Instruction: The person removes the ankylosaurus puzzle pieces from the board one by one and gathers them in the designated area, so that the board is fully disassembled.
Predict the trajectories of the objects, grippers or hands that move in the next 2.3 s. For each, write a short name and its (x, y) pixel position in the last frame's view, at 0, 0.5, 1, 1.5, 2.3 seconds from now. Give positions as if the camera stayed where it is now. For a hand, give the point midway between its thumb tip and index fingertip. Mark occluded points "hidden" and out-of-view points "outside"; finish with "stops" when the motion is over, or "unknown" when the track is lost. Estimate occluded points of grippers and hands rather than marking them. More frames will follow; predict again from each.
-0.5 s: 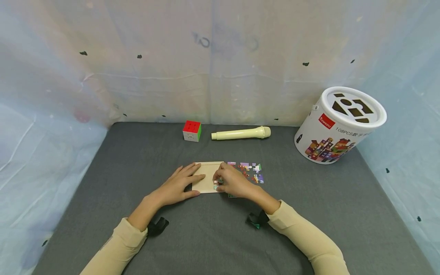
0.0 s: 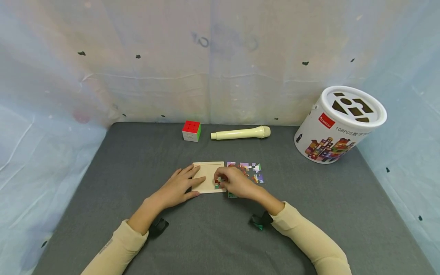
red and green jigsaw puzzle piece: (219, 183) (254, 184) (261, 191) stops
right hand: (215, 183) (248, 183) (255, 190) (253, 195) (252, 195)

